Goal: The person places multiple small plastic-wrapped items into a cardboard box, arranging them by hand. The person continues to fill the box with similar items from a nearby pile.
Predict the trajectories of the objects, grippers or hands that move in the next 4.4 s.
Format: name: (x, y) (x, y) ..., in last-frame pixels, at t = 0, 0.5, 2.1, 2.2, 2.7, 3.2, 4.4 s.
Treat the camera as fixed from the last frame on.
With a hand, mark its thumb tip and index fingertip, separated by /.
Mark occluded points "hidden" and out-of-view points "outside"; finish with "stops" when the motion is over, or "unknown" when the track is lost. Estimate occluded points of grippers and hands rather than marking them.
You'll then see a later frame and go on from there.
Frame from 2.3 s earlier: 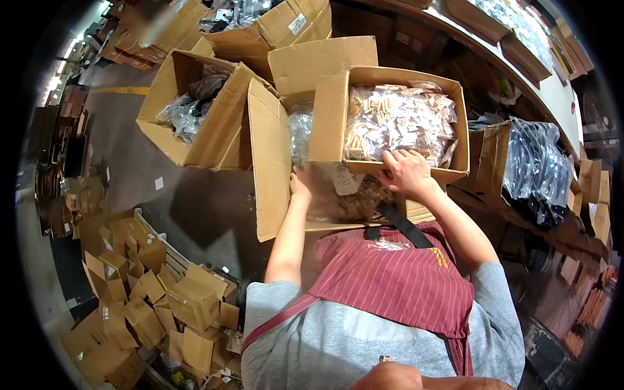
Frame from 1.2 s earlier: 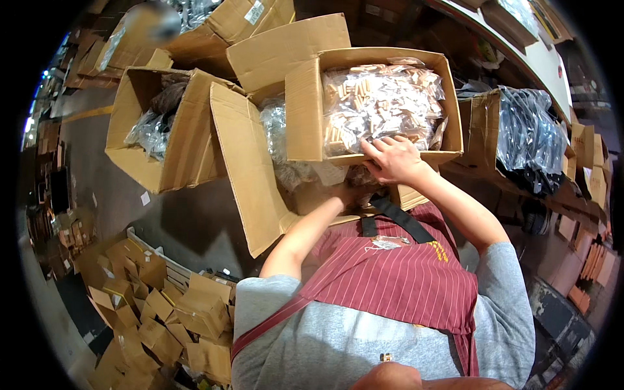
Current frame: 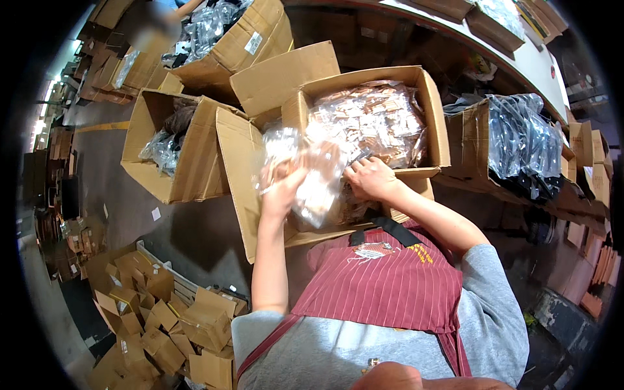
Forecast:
handful of clear packets of wooden dowels: (304, 171) (339, 126) hidden hidden hidden hidden hidden
handful of clear packets of wooden dowels: hidden hidden hidden (358, 205) (363, 205) (339, 212) (376, 130)
left hand: (302, 171)/(302, 172) (365, 124)/(349, 93) (355, 221)/(351, 218) (362, 214)/(357, 210) (378, 193)/(374, 186) (333, 217)/(335, 209) (388, 151)/(378, 85)
right hand: (354, 180)/(355, 176) (351, 180)/(350, 175) (375, 178)/(370, 170) (373, 177)/(368, 170) (375, 183)/(367, 171) (372, 181)/(366, 170) (358, 186)/(347, 169)

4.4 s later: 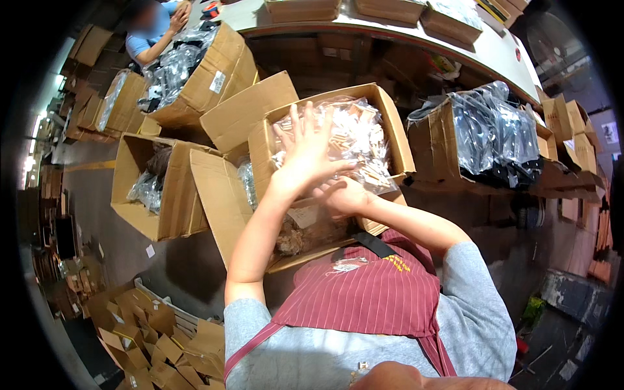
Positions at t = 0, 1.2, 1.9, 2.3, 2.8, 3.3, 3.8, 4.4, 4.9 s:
handful of clear packets of wooden dowels: hidden hidden hidden hidden (293, 252) (295, 146) (341, 139) hidden hidden
left hand: (348, 170)/(330, 108) (323, 138)/(300, 121) (297, 240)/(291, 239) (328, 230)/(321, 228) (294, 238)/(289, 236) (305, 159)/(298, 136) (368, 176)/(363, 125) (253, 205)/(259, 203) (322, 231)/(317, 225)
right hand: (330, 206)/(318, 192) (332, 208)/(323, 192) (338, 204)/(331, 192) (335, 202)/(328, 195) (334, 201)/(330, 194) (328, 201)/(323, 194) (337, 211)/(329, 196) (336, 205)/(328, 191) (337, 199)/(321, 187)

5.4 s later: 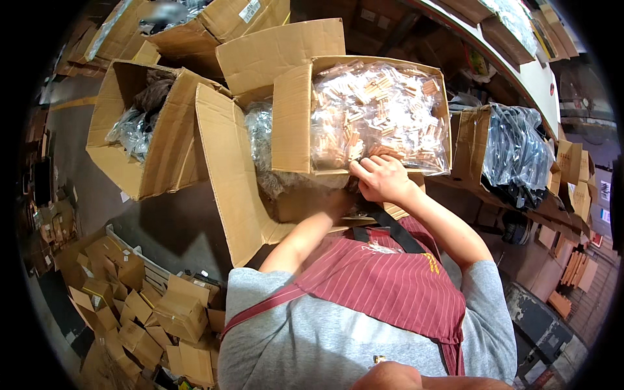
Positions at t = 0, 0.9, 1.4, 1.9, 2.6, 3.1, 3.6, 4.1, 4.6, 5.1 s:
handful of clear packets of wooden dowels: (351, 195) (311, 176) (354, 99) (353, 94) (357, 106) (375, 108) (411, 111) (391, 112) hidden hidden
left hand: (357, 199)/(354, 187) (306, 210)/(294, 169) (372, 111)/(373, 99) (366, 128)/(380, 95) (375, 99)/(361, 54) (390, 132)/(383, 88) (431, 153)/(439, 112) (425, 134)/(428, 106) (260, 115)/(251, 105) (256, 126)/(260, 117)
right hand: (364, 177)/(356, 167) (366, 176)/(355, 158) (365, 173)/(365, 161) (355, 178)/(353, 167) (350, 175)/(342, 158) (355, 178)/(350, 165) (351, 178)/(345, 168) (354, 181)/(347, 170) (356, 178)/(353, 167) (360, 179)/(353, 164)

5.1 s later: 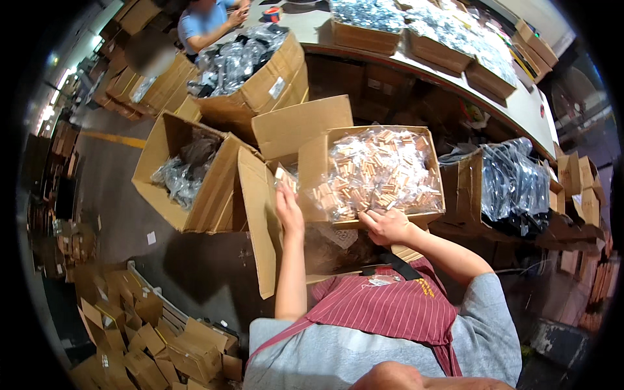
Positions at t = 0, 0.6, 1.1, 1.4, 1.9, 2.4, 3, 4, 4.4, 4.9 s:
small open cardboard box of packets: (378, 175) (382, 171) (381, 175) (376, 177) (383, 179) (374, 173) (380, 176) (375, 166) (358, 150) (354, 154)
small clear packet of wooden dowels: (286, 178) (366, 169) hidden hidden hidden hidden hidden hidden hidden hidden
left hand: (284, 186)/(287, 179) (402, 204)/(396, 161) (395, 208)/(394, 164) (392, 208)/(396, 173) (373, 193)/(370, 166) (308, 168)/(291, 161) (261, 139)/(246, 142) (275, 163)/(273, 167) (302, 203)/(300, 203) (347, 267)/(322, 258)
right hand: (371, 229)/(364, 216) (366, 230)/(354, 214) (437, 169)/(443, 154) (422, 169)/(417, 160) (432, 193)/(426, 181) (430, 192)/(426, 170) (435, 205)/(434, 185) (422, 194)/(423, 176) (403, 175)/(408, 162) (400, 177)/(408, 165)

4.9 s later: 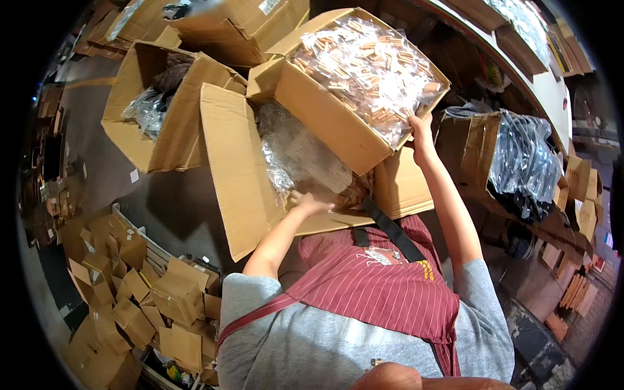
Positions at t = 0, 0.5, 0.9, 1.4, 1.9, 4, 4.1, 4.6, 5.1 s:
handful of clear packets of wooden dowels: (353, 193) (363, 185) (358, 192) (361, 187) (313, 198) (374, 70) (374, 70) hidden hidden
left hand: (332, 208)/(307, 194) (374, 185)/(365, 177) (370, 202)/(372, 192) (375, 200)/(369, 180) (311, 198)/(313, 200) (395, 128)/(411, 124) (401, 122)/(413, 122) (345, 47)/(356, 44) (293, 188)/(291, 189)
right hand: (408, 120)/(419, 109) (408, 123)/(422, 110) (402, 120)/(417, 104) (403, 119)/(418, 104) (401, 117)/(415, 103) (388, 125)/(412, 109) (388, 123)/(412, 108) (392, 124)/(410, 111) (400, 124)/(414, 111)

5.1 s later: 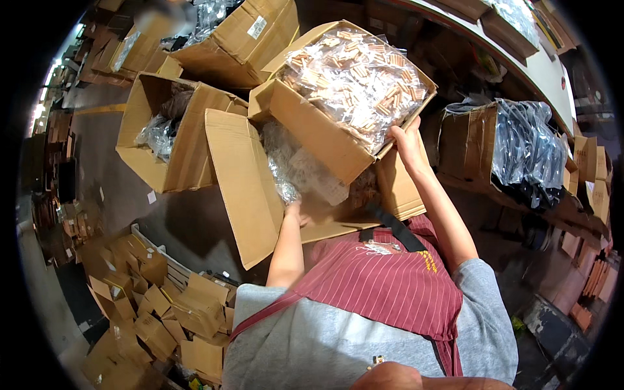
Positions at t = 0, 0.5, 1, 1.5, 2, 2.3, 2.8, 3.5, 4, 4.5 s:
handful of clear packets of wooden dowels: hidden hidden hidden hidden hidden (361, 185) (304, 210) (359, 88) (363, 94) hidden
left hand: (302, 201)/(301, 203) (320, 193)/(313, 192) (382, 187)/(386, 191) (368, 192)/(376, 195) (376, 174)/(379, 172) (362, 169)/(370, 168) (301, 200)/(312, 193) (376, 106)/(367, 89) (307, 93)/(315, 87) (341, 204)/(335, 208)
right hand: (393, 127)/(405, 112) (393, 125)/(406, 111) (390, 127)/(406, 110) (385, 128)/(403, 108) (387, 128)/(404, 112) (379, 127)/(407, 110) (381, 127)/(399, 110) (377, 127)/(400, 113) (375, 127)/(407, 116) (384, 129)/(409, 112)

